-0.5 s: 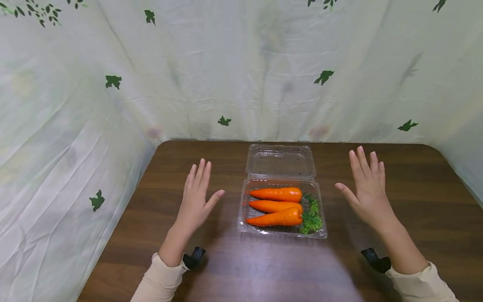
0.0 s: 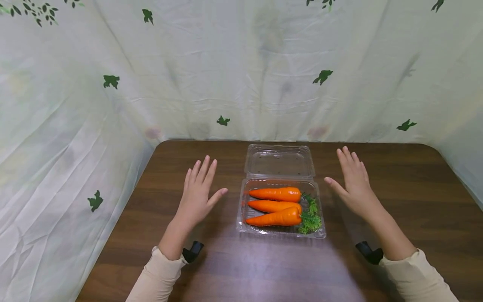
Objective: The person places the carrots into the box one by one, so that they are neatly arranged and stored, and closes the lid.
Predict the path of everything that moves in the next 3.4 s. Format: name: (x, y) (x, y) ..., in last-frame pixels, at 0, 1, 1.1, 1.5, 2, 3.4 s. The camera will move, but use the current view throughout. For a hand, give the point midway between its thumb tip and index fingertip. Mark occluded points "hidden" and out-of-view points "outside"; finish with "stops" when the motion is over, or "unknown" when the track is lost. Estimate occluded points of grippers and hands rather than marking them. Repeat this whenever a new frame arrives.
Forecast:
clear plastic clamshell box lid: (279, 161) (279, 159) (280, 157) (281, 149) (282, 191) (281, 204)
left hand: (215, 175) (238, 167) (239, 165) (237, 166) (235, 182) (239, 230)
right hand: (324, 164) (305, 164) (306, 162) (309, 164) (313, 188) (313, 236)

